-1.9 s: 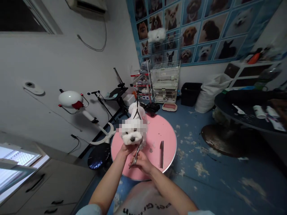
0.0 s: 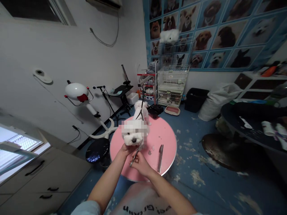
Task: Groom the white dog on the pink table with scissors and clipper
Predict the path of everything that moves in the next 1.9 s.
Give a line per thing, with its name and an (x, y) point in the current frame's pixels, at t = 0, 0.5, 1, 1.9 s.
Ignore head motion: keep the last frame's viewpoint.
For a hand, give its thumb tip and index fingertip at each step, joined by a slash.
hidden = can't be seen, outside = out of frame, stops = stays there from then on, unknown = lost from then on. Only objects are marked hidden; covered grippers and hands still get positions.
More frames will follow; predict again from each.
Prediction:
silver grooming scissors: (135, 156) (137, 154) (139, 155) (140, 151)
right hand: (128, 165)/(133, 158) (129, 165)/(134, 158) (135, 165)/(136, 158) (137, 162)/(139, 154)

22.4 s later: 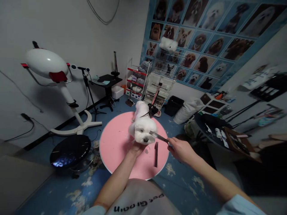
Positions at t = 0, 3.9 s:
silver grooming scissors: (161, 138) (154, 152)
right hand: (170, 147)/(167, 143) (152, 154)/(155, 158)

